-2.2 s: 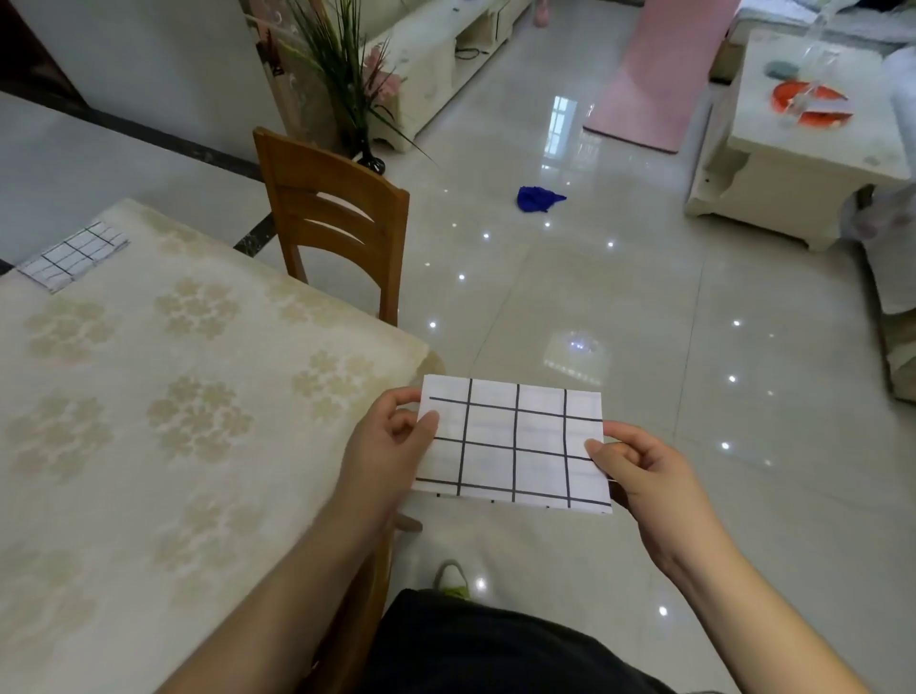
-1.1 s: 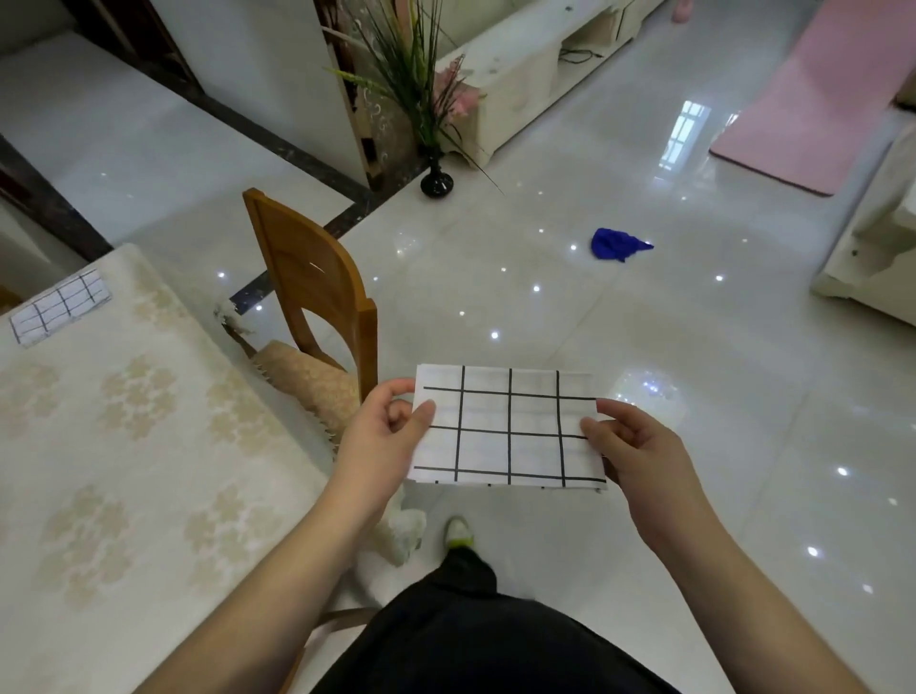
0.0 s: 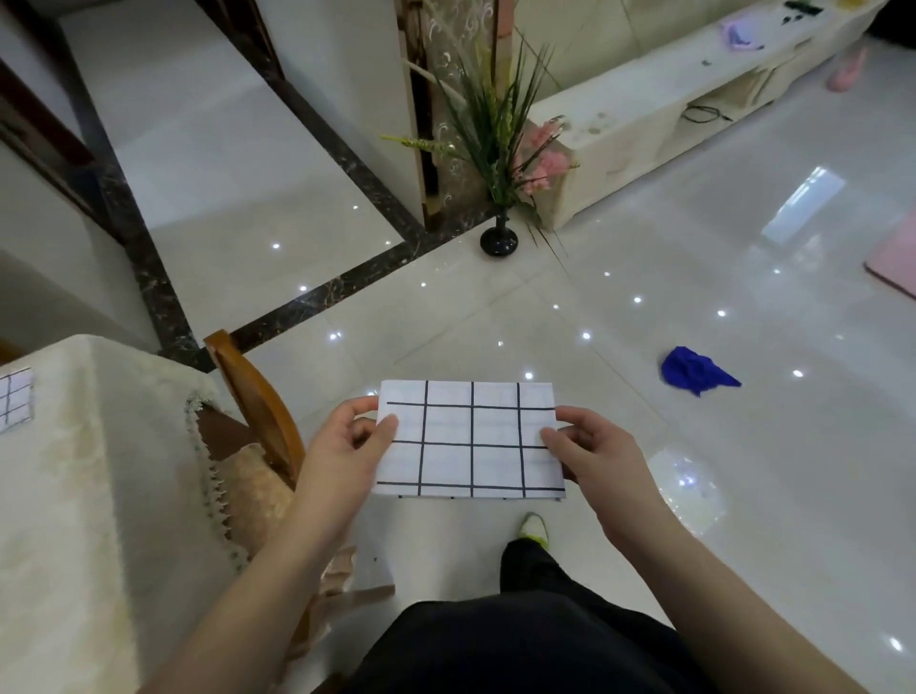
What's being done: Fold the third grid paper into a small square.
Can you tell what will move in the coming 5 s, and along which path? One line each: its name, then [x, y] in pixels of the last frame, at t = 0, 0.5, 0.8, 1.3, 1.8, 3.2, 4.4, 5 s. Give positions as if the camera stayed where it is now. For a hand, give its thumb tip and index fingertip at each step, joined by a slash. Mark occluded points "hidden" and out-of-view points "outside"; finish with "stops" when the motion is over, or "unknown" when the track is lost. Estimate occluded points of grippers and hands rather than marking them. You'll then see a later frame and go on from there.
small folded white grid paper: [469, 439] [454, 269] [367, 218] [230, 129] [144, 82] outside outside outside
left hand: [395, 414]/[390, 399] [386, 262]/[377, 255] [303, 222]/[293, 213] [158, 130]/[151, 123] [87, 93]/[72, 88] outside [17, 377]/[25, 382] [23, 401]/[29, 402]
right hand: [544, 431]/[543, 414] [513, 244]/[506, 232] [415, 188]/[410, 178] [275, 103]/[268, 97] [175, 53]/[164, 47] outside outside outside

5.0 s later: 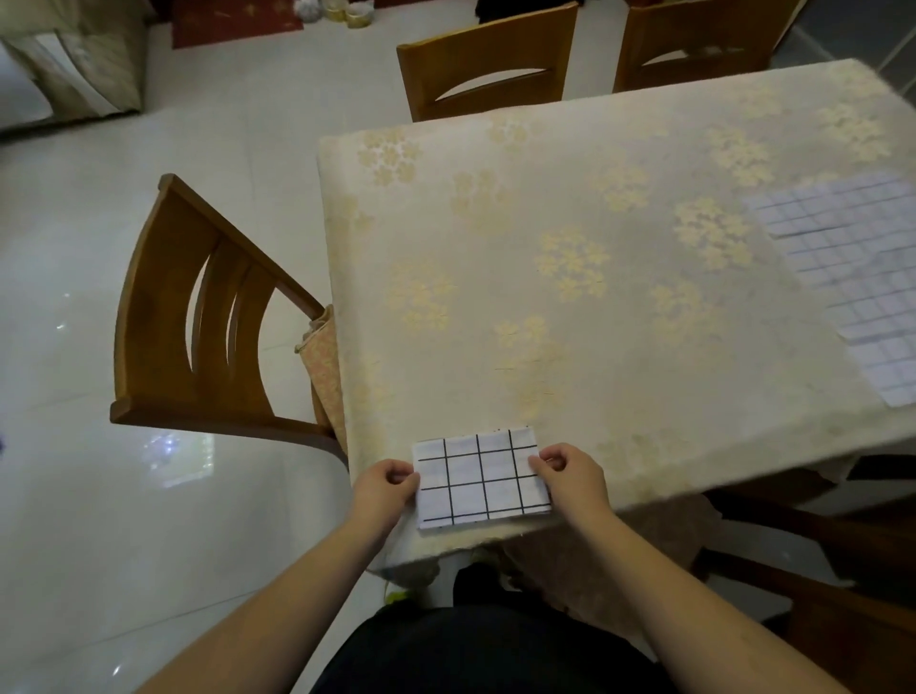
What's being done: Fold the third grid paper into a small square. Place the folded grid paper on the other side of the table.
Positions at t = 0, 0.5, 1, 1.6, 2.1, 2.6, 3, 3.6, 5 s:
left hand: [415, 472]/[414, 473] [436, 470]/[419, 453] [479, 498]/[463, 448] [464, 524]/[439, 437] [449, 453]/[426, 419] [197, 567]/[184, 527] outside outside outside/[1, 133]
right hand: [533, 457]/[539, 460] [541, 439]/[543, 433] [494, 477]/[502, 431] [488, 482]/[504, 432] [485, 464]/[489, 414] [220, 542]/[235, 488] outside outside [33, 169]/[58, 155]

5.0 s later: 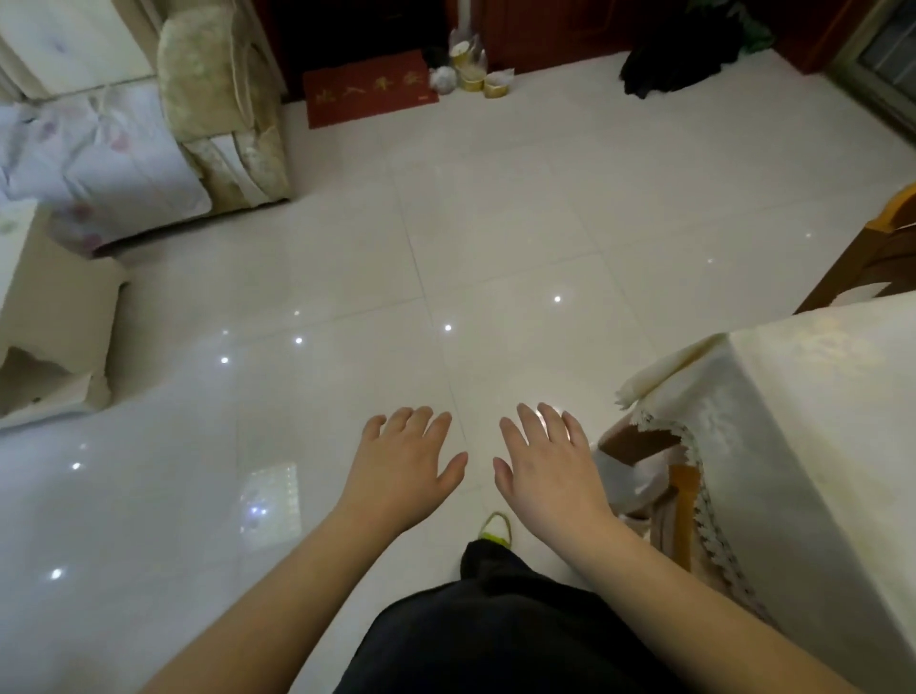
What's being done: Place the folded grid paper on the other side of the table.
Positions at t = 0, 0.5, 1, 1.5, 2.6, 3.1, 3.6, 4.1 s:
left hand: [463, 449]/[444, 410] [501, 269]/[488, 263] [547, 111]/[547, 108] [707, 69]/[696, 82] outside outside outside outside
right hand: [503, 469]/[515, 435] [531, 273]/[543, 272] [563, 142]/[578, 154] [711, 106]/[723, 118] outside outside outside outside

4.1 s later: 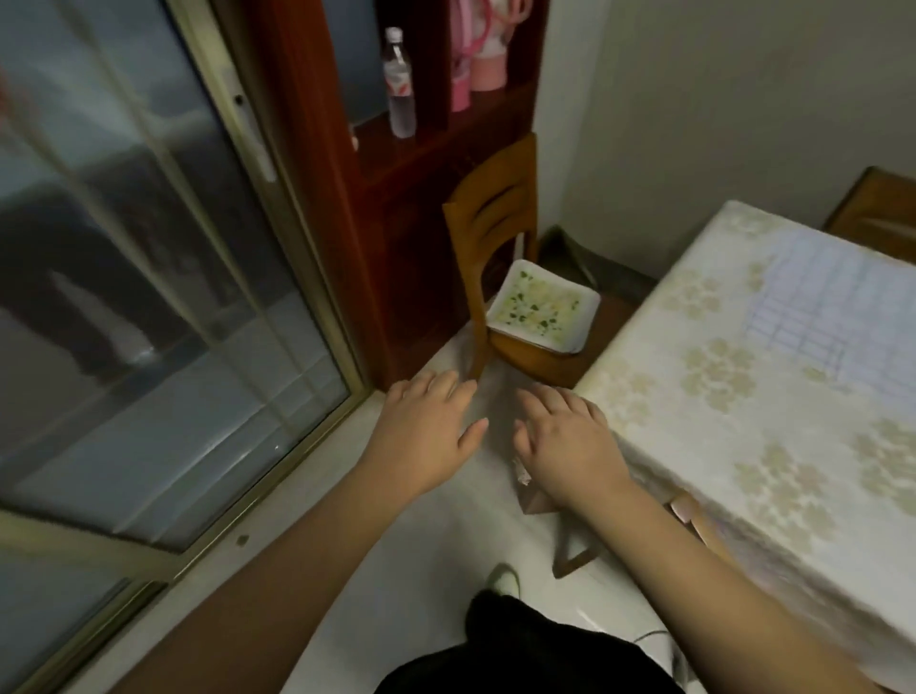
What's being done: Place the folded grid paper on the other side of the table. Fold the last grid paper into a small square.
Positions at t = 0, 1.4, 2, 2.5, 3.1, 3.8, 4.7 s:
white grid paper sheet: [840, 315] [840, 315] [840, 315] [840, 315] [840, 311] [754, 305] [683, 302]
left hand: [487, 418]/[473, 382] [686, 256]/[705, 251] [759, 317]/[771, 315] [756, 345]/[773, 345] [753, 359]/[763, 365] [679, 310]/[705, 311] [676, 231]/[666, 240]
right hand: [515, 418]/[518, 389] [706, 275]/[733, 275] [787, 344]/[810, 351] [803, 372]/[831, 369] [798, 386]/[829, 389] [707, 388]/[769, 382] [711, 345]/[727, 346]

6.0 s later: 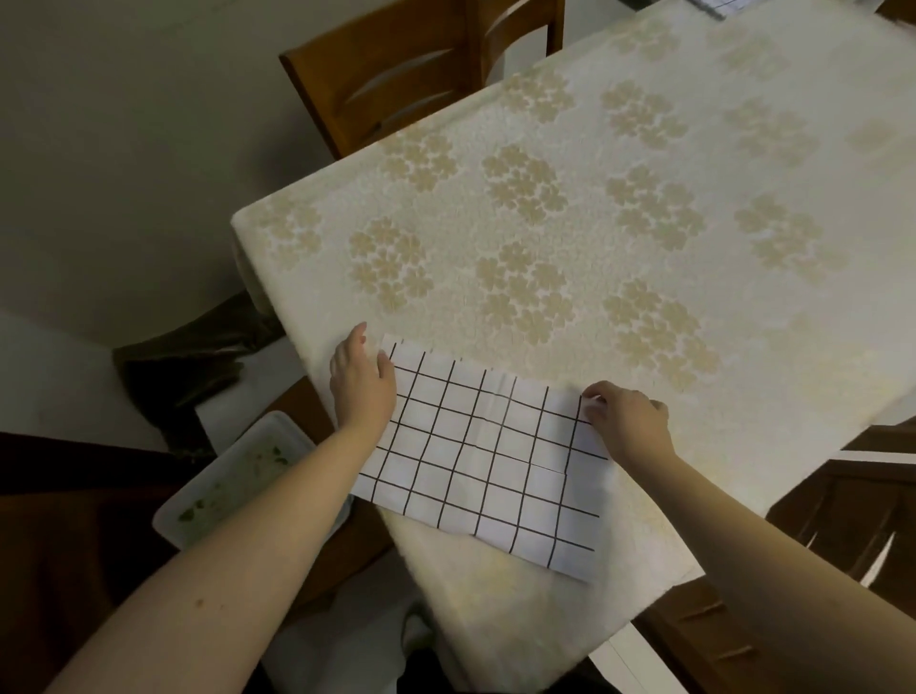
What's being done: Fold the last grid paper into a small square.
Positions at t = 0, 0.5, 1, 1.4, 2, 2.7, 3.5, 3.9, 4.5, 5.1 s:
white grid paper sheet: [484, 452] [476, 445] [476, 445] [476, 445] [492, 449] [536, 469] [548, 473] stops
left hand: [382, 355]/[365, 328] [451, 502]/[446, 460] [423, 498]/[409, 442] [333, 462]/[313, 453] [377, 483]/[379, 473] [568, 548]/[566, 533] [516, 488]/[511, 436] [525, 500]/[512, 441] [516, 476]/[519, 426] [510, 410]/[511, 359]
right hand: [597, 401]/[589, 393] [477, 498]/[490, 455] [515, 526]/[541, 479] [452, 549]/[478, 496] [479, 516]/[482, 478] [592, 433]/[585, 445] [614, 476]/[614, 474] [624, 465]/[635, 443] [544, 479]/[553, 434] [547, 480]/[554, 433]

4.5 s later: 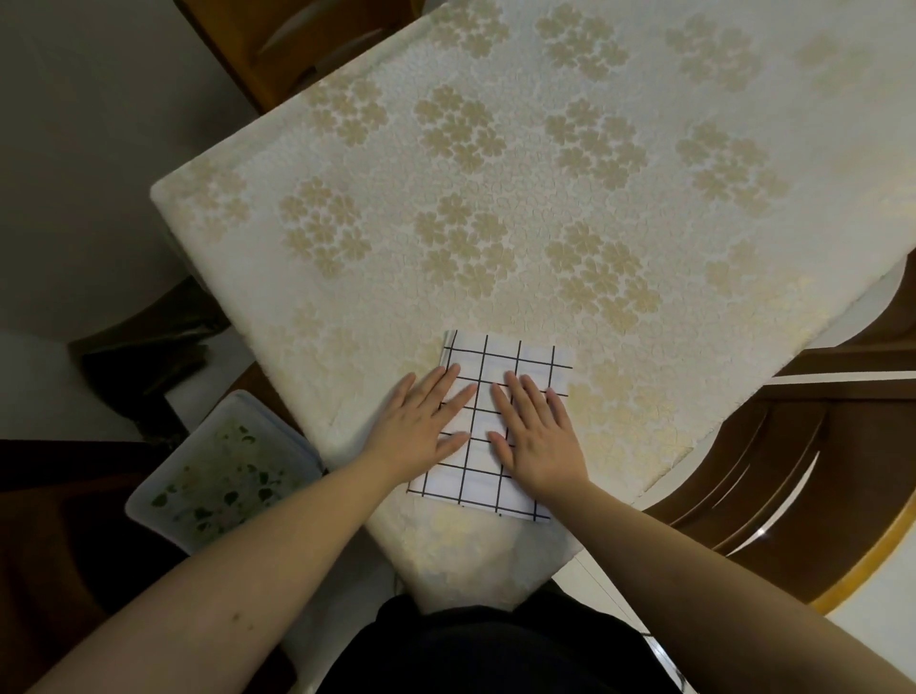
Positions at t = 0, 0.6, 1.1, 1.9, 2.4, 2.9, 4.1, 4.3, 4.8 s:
left hand: [465, 431]/[467, 382] [456, 368]/[455, 316] [440, 341]/[451, 333] [446, 342]/[433, 301] [447, 335]/[432, 298] [438, 327]/[424, 293] [441, 385]/[418, 349] [433, 401]/[414, 389] [445, 401]/[434, 388]
right hand: [493, 431]/[500, 387] [496, 432]/[501, 386] [496, 431]/[501, 388] [496, 432]/[501, 388] [496, 432]/[500, 387] [496, 433]/[500, 386] [503, 443]/[523, 392] [520, 468]/[526, 426] [493, 504]/[503, 455]

